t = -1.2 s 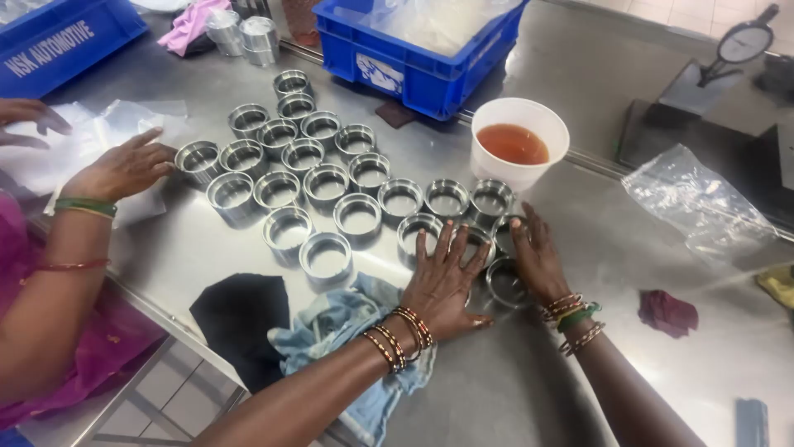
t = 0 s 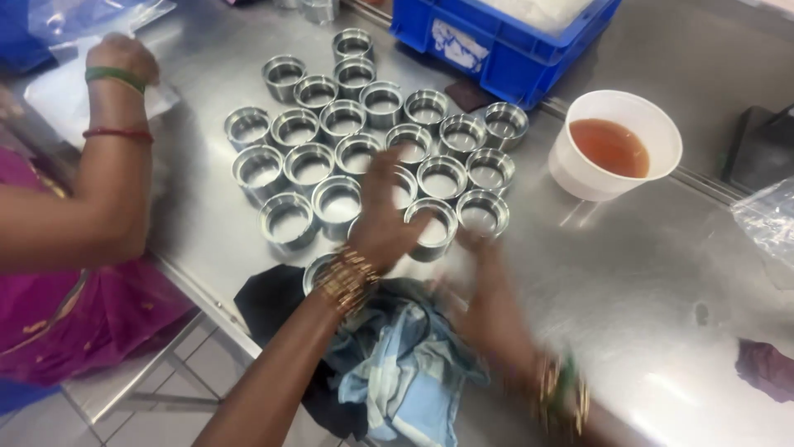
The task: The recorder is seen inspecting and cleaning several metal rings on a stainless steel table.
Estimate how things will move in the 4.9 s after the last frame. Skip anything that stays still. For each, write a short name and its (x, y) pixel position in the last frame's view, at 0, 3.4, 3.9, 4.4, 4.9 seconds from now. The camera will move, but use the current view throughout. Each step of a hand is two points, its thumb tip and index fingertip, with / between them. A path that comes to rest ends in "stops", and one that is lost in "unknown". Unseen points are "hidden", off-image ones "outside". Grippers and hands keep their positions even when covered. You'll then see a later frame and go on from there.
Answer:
left hand: (436, 219)/(407, 150) outside outside outside outside
right hand: (432, 282)/(462, 226) outside outside outside outside

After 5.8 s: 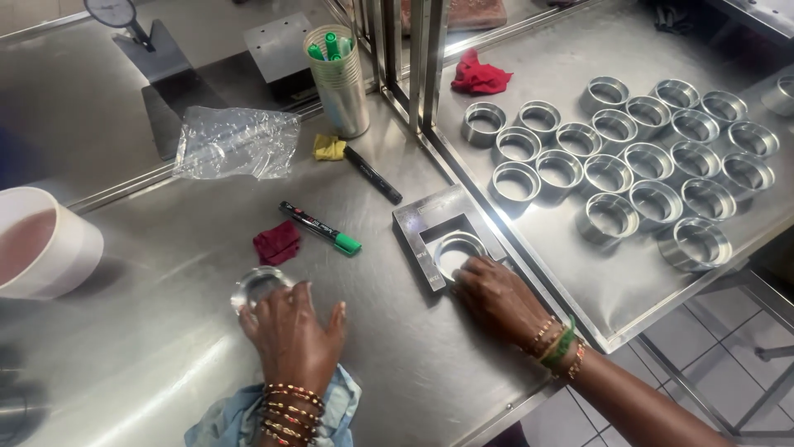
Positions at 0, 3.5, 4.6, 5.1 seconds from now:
light blue cloth: (267, 416) (276, 428) (246, 298) (43, 434)
shiny metal ring: (263, 292) (198, 299) (171, 326) outside
shiny metal ring: (459, 256) (398, 260) stops
left hand: (342, 309)/(305, 287) (298, 411)/(293, 420) (204, 339)/(140, 294) outside
right hand: (460, 287)/(460, 289) (205, 327)/(196, 305) (254, 324)/(259, 269) outside/(26, 400)

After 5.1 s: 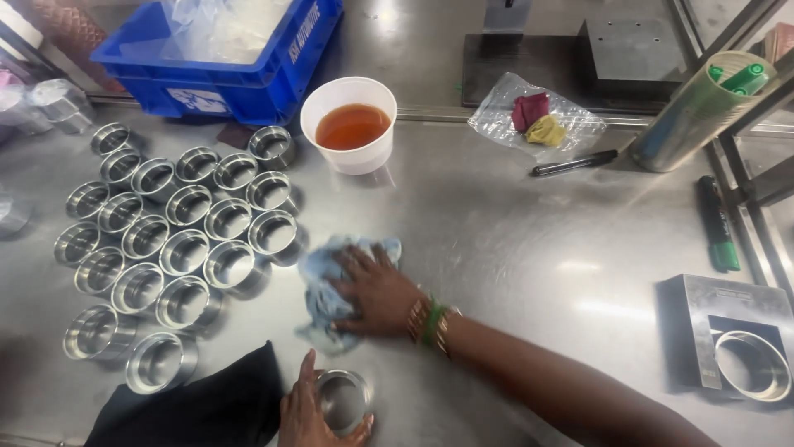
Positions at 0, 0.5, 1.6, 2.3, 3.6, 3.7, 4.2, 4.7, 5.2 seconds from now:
light blue cloth: (341, 288) (511, 311) outside stops
shiny metal ring: (341, 397) (361, 366) (482, 267) stops
shiny metal ring: (751, 365) (751, 365) outside outside stops
shiny metal ring: outside outside outside outside (756, 394) outside (605, 340) (570, 303) (570, 303)
shiny metal ring: hidden hidden outside outside outside outside outside outside (689, 383)
left hand: (365, 418)/(309, 347) (388, 379)/(334, 308) outside (722, 412)/(707, 365) outside/(776, 440) outside (653, 395)/(643, 359) outside/(793, 417) (674, 420)/(671, 407)
right hand: (341, 311)/(335, 254) (497, 336)/(502, 283) outside outside outside outside outside outside outside

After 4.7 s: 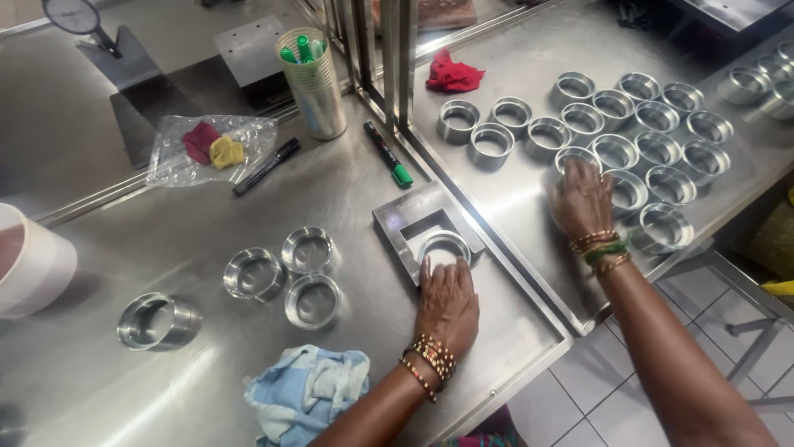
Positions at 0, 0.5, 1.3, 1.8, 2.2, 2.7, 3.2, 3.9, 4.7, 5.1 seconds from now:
U-shaped steel gauge: (421, 219) (421, 219) (421, 219) (421, 219) (421, 219) (421, 219) (421, 219) (417, 219) (378, 194) (378, 194)
shiny metal ring: (443, 252) (379, 292) (298, 241) stops
shiny metal ring: (577, 165) (466, 273) (432, 239) (437, 313) (318, 304) (265, 298) stops
shiny metal ring: (623, 192) (623, 192) (617, 186) (523, 247) (440, 249) (466, 295) (374, 303) (319, 276) stops
shiny metal ring: (664, 228) (664, 228) (664, 228) (664, 228) (664, 228) (665, 217) (465, 273) (438, 254) (410, 227) (375, 315)
shiny metal ring: (614, 153) (614, 153) (614, 153) (614, 153) (614, 153) (614, 153) (614, 153) (614, 153) (511, 178) (445, 231)
left hand: (470, 297)/(462, 262) (392, 323)/(393, 313) (482, 270)/(452, 254) (465, 341)/(448, 326) (398, 288)/(382, 268) (481, 316)/(474, 306) (396, 324)/(381, 313) (450, 292)/(431, 240) (424, 255)/(412, 258) (392, 351)/(378, 341)
right hand: (547, 187)/(559, 171) (476, 304)/(470, 297) (580, 211)/(604, 187) (528, 285)/(528, 279) (454, 286)/(440, 272) (631, 243)/(661, 222) (471, 307)/(466, 298) (467, 234)/(468, 229) (495, 204)/(505, 187) (454, 263)/(449, 258)

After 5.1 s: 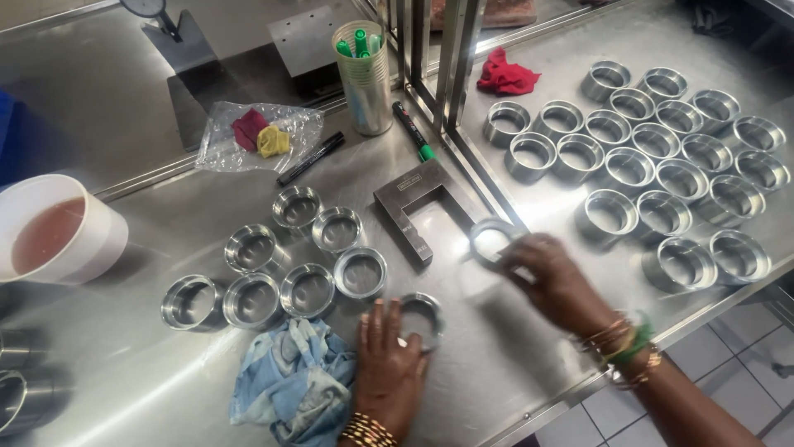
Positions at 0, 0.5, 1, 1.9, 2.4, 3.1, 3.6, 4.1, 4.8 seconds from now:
light blue cloth: (295, 379) (198, 422) hidden hidden outside outside outside outside (168, 350)
black cloth: hidden hidden hidden hidden outside outside outside outside (20, 417)
shiny metal ring: (416, 319) (393, 314) stops
shiny metal ring: (493, 241) (438, 221) (436, 223) (356, 372) (289, 382) stops
shiny metal ring: (610, 215) (610, 215) (609, 213) (475, 255) (431, 236) (394, 376) (356, 387) stops
shiny metal ring: (531, 154) (531, 154) (531, 154) (531, 154) (527, 151) (453, 269) (421, 250) stops
left hand: (428, 357)/(414, 345) (325, 381)/(266, 350) (312, 428)/(277, 391) (375, 412)/(365, 385) (460, 281)/(440, 233) (408, 408)/(411, 399) outside outside (181, 319)/(131, 292)
right hand: (501, 276)/(496, 269) (436, 249)/(432, 246) (587, 234)/(611, 211) (465, 280)/(469, 281) (525, 170)/(525, 155) (474, 291)/(468, 285) unknown

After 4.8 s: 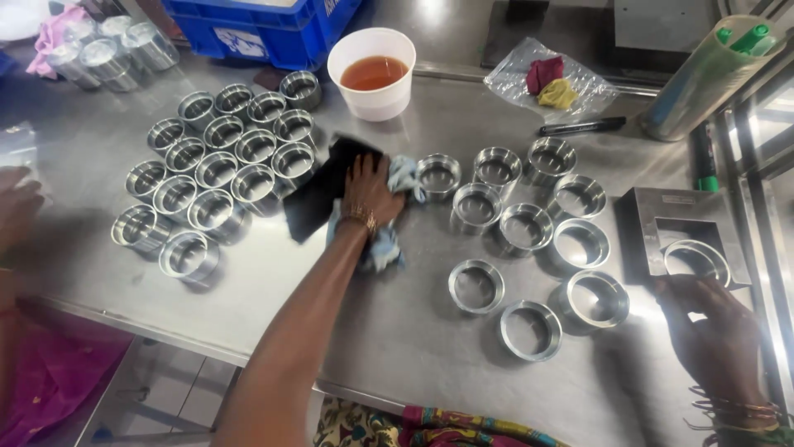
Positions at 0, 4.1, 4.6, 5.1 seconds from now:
light blue cloth: (382, 211) outside (776, 147) (776, 147)
black cloth: (325, 189) outside (745, 131) (745, 131)
right hand: (662, 287)/(659, 282) (763, 219)/outside outside outside

